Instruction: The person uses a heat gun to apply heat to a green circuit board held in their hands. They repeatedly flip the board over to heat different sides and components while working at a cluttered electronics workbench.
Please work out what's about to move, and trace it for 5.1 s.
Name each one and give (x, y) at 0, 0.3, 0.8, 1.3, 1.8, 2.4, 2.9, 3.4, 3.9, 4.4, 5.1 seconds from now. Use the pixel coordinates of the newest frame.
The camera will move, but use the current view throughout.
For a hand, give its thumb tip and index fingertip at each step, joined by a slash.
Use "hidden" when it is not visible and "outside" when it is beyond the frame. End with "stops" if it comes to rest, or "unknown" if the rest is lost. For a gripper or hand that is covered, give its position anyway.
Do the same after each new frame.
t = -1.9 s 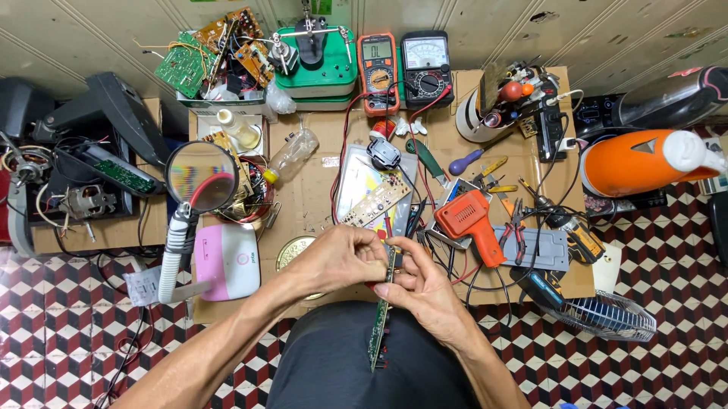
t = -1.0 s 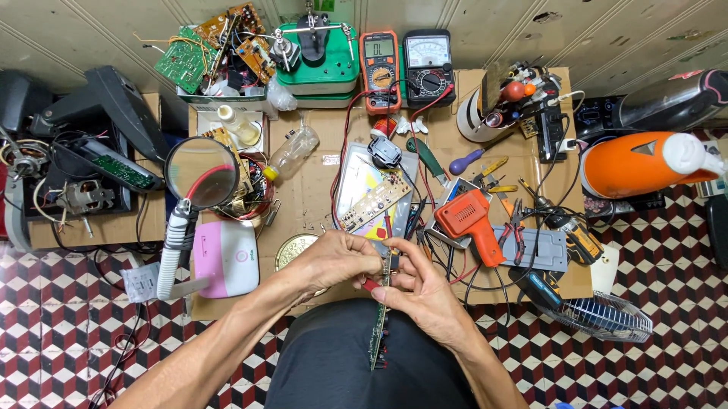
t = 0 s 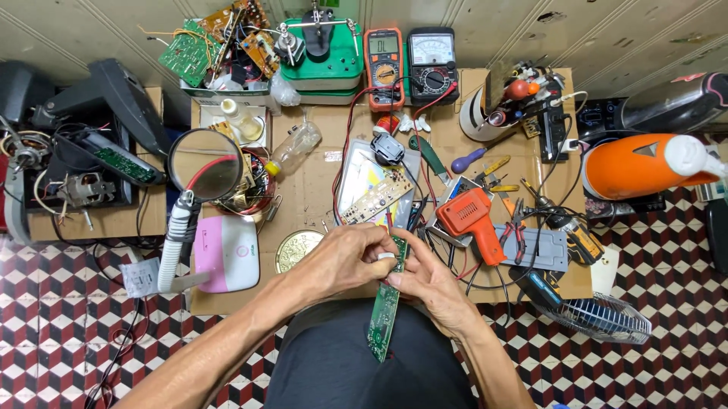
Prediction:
long green circuit board: (387, 300) (389, 299) (389, 298) (387, 296) (388, 293) (385, 287) (381, 286) (375, 284) stops
orange soldering heat gun: (469, 217) (469, 217) (469, 217) (469, 217) (467, 214) (506, 300) (498, 304) (483, 298) stops
small white connector: (386, 257) (391, 257) (397, 254) (386, 250) (385, 249) (385, 244) (382, 243) (378, 242) stops
left hand: (388, 262)/(386, 254) (393, 264)/(392, 257) (396, 260)/(399, 256) (388, 257)/(389, 253) (386, 258)/(385, 250) (389, 253)/(384, 243) (386, 251)/(382, 244) (381, 250)/(379, 244) stops
right hand: (391, 278)/(391, 233) (395, 277)/(390, 234) (401, 276)/(388, 236) (413, 262)/(403, 238) (469, 238)/(492, 212) (463, 315)/(467, 294) (458, 324)/(460, 322) (452, 327)/(453, 324) (452, 322)/(454, 327) stops

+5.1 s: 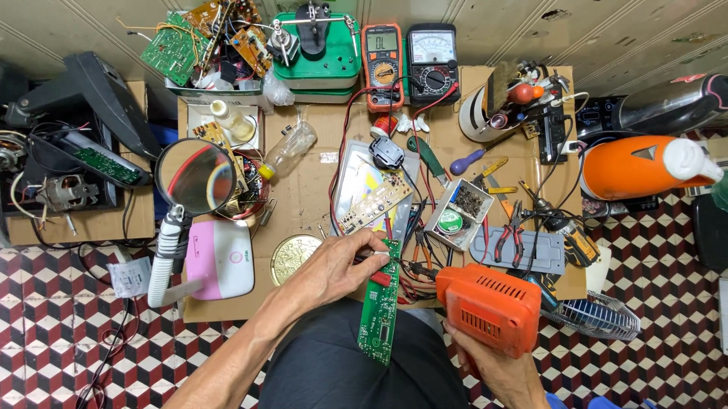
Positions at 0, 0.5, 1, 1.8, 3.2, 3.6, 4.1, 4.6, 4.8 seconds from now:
long green circuit board: (379, 302) (378, 303) (376, 305) (376, 297) (445, 175) (421, 166) stops
orange soldering heat gun: (488, 309) (478, 324) (474, 321) (484, 216) hidden (471, 206) stops
small white connector: (380, 253) (378, 256) hidden hidden (332, 241) (361, 267) (378, 267) (386, 265) (388, 263)
left hand: (385, 262)/(383, 254) (381, 262)/(376, 250) (377, 255)/(368, 246) (362, 235)/(369, 237) (318, 246)/(327, 235) (351, 266)/(362, 254) (366, 268)/(371, 259) (384, 270)/(387, 257) (385, 267)/(388, 255)
right hand: (455, 331)/(455, 331) (459, 337)/(446, 307) (454, 340)/(440, 308) (485, 235)/(511, 224) (450, 195)/(460, 175) (398, 224)/(382, 230) (399, 252)/(388, 244) (400, 262)/(391, 244) (400, 262)/(394, 250)

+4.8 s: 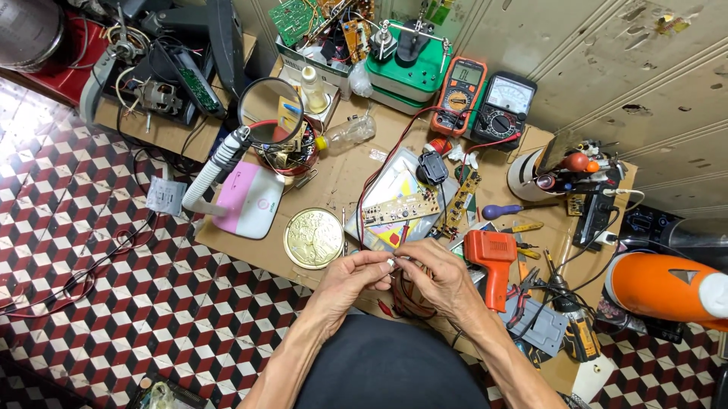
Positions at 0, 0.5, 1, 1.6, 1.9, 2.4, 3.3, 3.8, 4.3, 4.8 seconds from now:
orange soldering heat gun: (491, 254) (491, 254) (491, 254) (491, 254) (491, 254) (491, 254) (491, 254) (486, 252) (489, 255) (609, 296)
long yellow circuit board: (399, 209) (399, 209) (399, 209) (399, 209) (399, 209) (399, 209) (399, 209) (400, 202) (396, 208) (448, 227)
left hand: (385, 265)/(393, 258) (388, 258)/(396, 250) (393, 263)/(402, 252) (392, 257)/(400, 250) (389, 255)/(396, 247) (390, 257)/(397, 250) (377, 244)/(375, 233) (369, 222)/(365, 210) (366, 214)/(365, 204) (386, 222)/(384, 207)
right hand: (402, 265)/(401, 252) (404, 257)/(408, 248) (414, 260)/(415, 250) (411, 257)/(412, 249) (421, 260)/(420, 246) (408, 275)/(406, 267) (409, 254)/(407, 250) (474, 272)/(509, 270) (483, 277)/(514, 266) (552, 285)/(551, 262)

